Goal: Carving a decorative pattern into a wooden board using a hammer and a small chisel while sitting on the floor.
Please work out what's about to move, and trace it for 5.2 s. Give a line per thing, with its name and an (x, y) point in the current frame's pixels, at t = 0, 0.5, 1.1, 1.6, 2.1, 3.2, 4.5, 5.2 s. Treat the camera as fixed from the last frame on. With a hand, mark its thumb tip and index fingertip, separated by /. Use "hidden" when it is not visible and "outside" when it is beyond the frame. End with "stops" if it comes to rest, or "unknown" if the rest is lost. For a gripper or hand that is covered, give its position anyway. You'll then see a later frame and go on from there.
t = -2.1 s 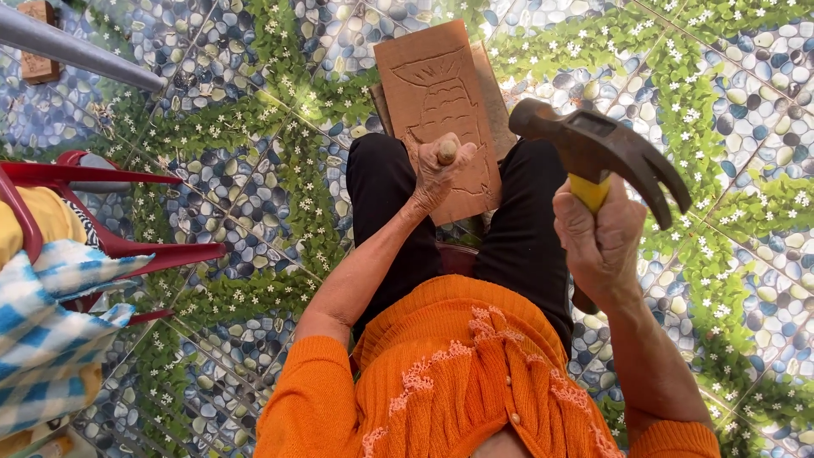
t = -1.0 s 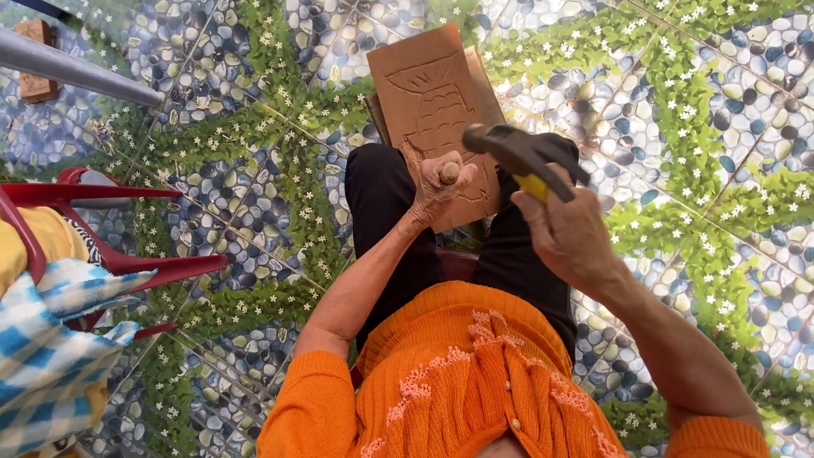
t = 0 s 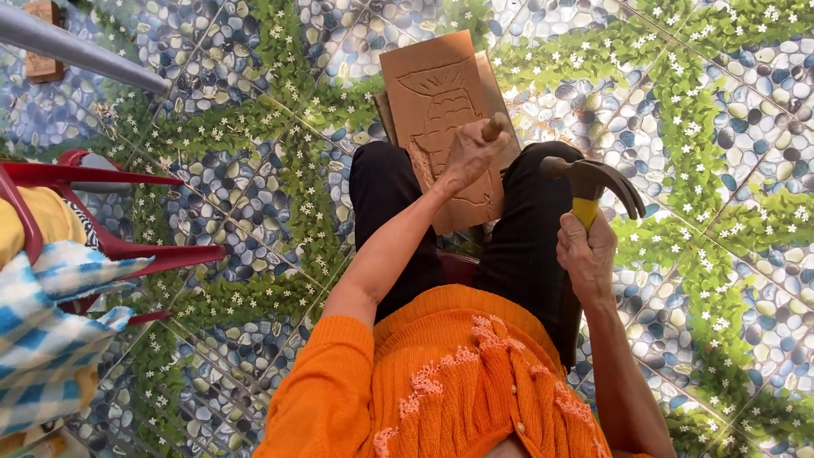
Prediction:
claw hammer with yellow and black handle: (584, 209) (564, 208) (557, 204) (562, 204) (553, 198) (524, 209) (554, 251) (586, 253)
small wooden-handled chisel: (491, 130) (412, 125) (418, 149) (427, 150) (450, 169) (457, 179) (429, 168) (410, 163)
left hand: (503, 140)/(490, 151) (446, 116)/(436, 136) (448, 141)/(437, 155) (456, 143)/(440, 159) (478, 167)/(460, 180) (481, 173)/(465, 186) (462, 162)/(452, 176) (434, 169)/(434, 179)
right hand: (570, 211)/(563, 225) (551, 212)/(551, 224) (543, 208)/(549, 219) (548, 207)/(553, 218) (558, 205)/(538, 212) (525, 219)/(501, 220) (551, 266)/(527, 249) (603, 266)/(562, 255)

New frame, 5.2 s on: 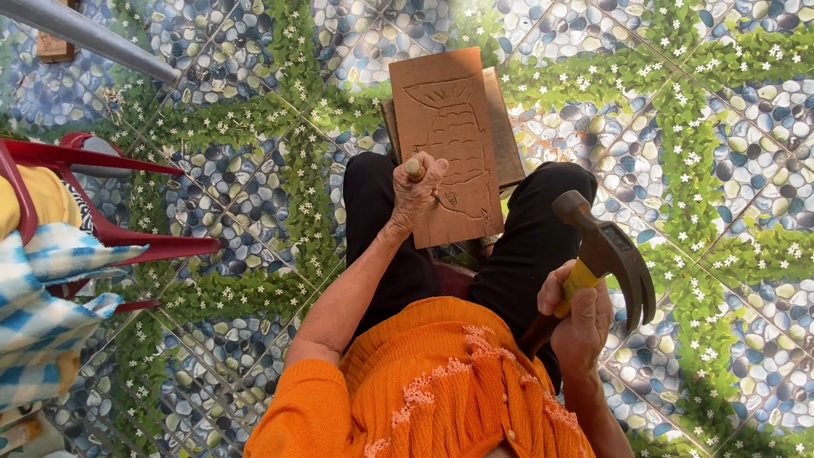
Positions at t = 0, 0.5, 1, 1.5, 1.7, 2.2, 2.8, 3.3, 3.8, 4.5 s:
claw hammer with yellow and black handle: (581, 276) (577, 273) (615, 280) (631, 289) (626, 282) (549, 248) (538, 238) (551, 232) (550, 245) (543, 234)
small wooden-handled chisel: (415, 172) (483, 174) (513, 146) (501, 131) (457, 138) (463, 174) (466, 181) (429, 178) (449, 161) (459, 181)
left hand: (438, 180)/(437, 190) (503, 180)/(481, 188) (517, 158)/(509, 156) (504, 141)/(502, 137) (480, 141)/(462, 151) (469, 191)/(457, 179) (469, 196)/(459, 190) (454, 187)/(444, 179) (459, 175)/(450, 168) (467, 184)/(454, 186)
right hand: (598, 291)/(558, 276) (596, 288)/(555, 270) (632, 299)/(588, 275) (645, 308)/(603, 280) (639, 302)/(601, 276) (544, 272)/(528, 251) (536, 264)/(512, 241) (548, 258)/(527, 243) (538, 266)/(532, 254) (534, 269)/(517, 233)

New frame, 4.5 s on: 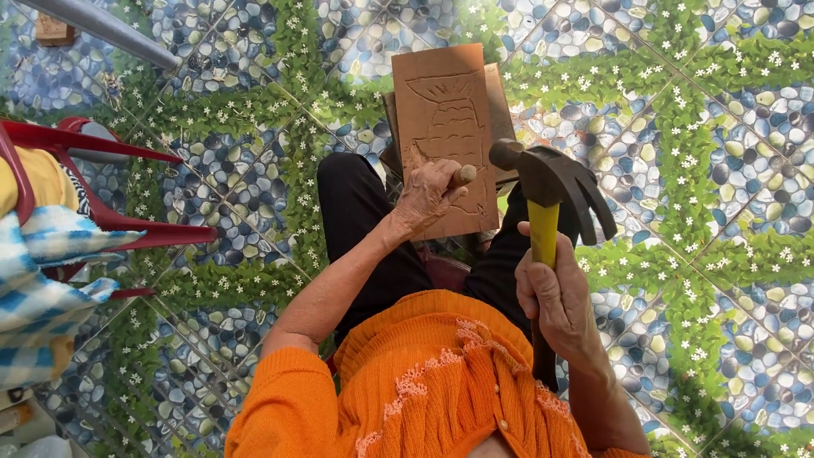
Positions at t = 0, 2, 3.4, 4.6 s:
claw hammer with yellow and black handle: (543, 229) (715, 366) (520, 208) (567, 209)
small wooden-handled chisel: (460, 177) (412, 142) (404, 194) (397, 160)
wooden board with fish carving: (446, 140) (446, 140) (443, 142) (455, 124)
left hand: (468, 180)/(455, 183) (434, 151)/(423, 150) (410, 215)/(401, 188) (414, 160)/(405, 141)
right hand: (534, 264)/(518, 228) outside (507, 217)/(503, 223) (556, 219)/(550, 226)

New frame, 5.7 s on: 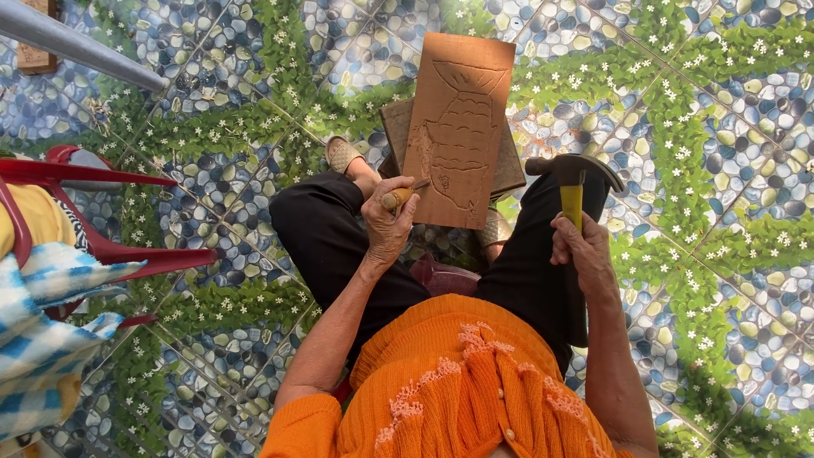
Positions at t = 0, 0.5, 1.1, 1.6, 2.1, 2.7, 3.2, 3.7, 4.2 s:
claw hammer with yellow and black handle: (571, 206) (529, 223) (433, 286) (438, 277) (436, 286) (434, 284) (438, 274) (435, 285) (434, 275)
small wooden-handled chisel: (401, 195) (404, 208) stops
left hand: (418, 190)/(411, 180) (421, 200)/(419, 189) (431, 208)/(425, 196) (435, 203)/(421, 191) (427, 209)/(421, 196) (434, 203)/(422, 191) (424, 208)/(416, 196) (431, 205)/(418, 190) (423, 207)/(409, 193)
right hand: (562, 218)/(554, 225) (534, 236)/(517, 245) (437, 300)/(436, 278) (441, 291)/(439, 274) (436, 298)/(436, 276) (433, 298)/(435, 278) (442, 288)/(440, 274) stops

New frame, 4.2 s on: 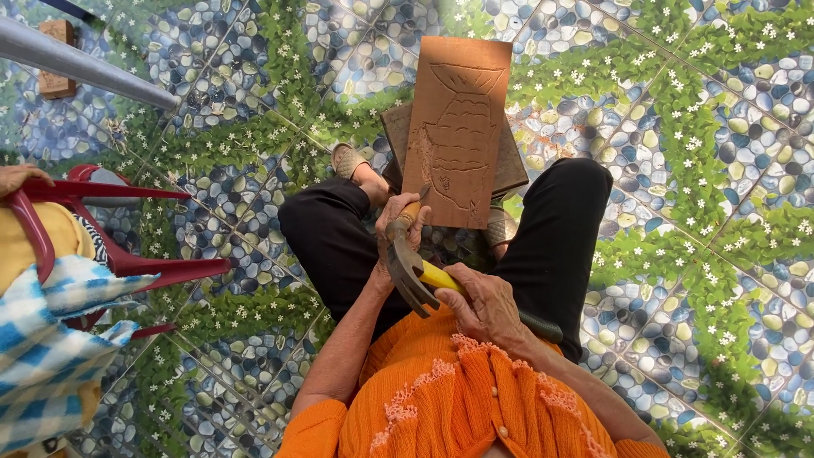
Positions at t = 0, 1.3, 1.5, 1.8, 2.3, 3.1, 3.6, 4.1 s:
claw hammer with yellow and black handle: (436, 276) (437, 282) (434, 293) (431, 291) (439, 292) (448, 286) (446, 279) (448, 297)
right hand: (441, 291)/(440, 277) (439, 293)/(438, 280) (435, 306)/(436, 292) (436, 302)/(433, 291) (441, 300)/(437, 287) (445, 297)/(442, 281) (453, 286)/(448, 278) (454, 309)/(449, 298)

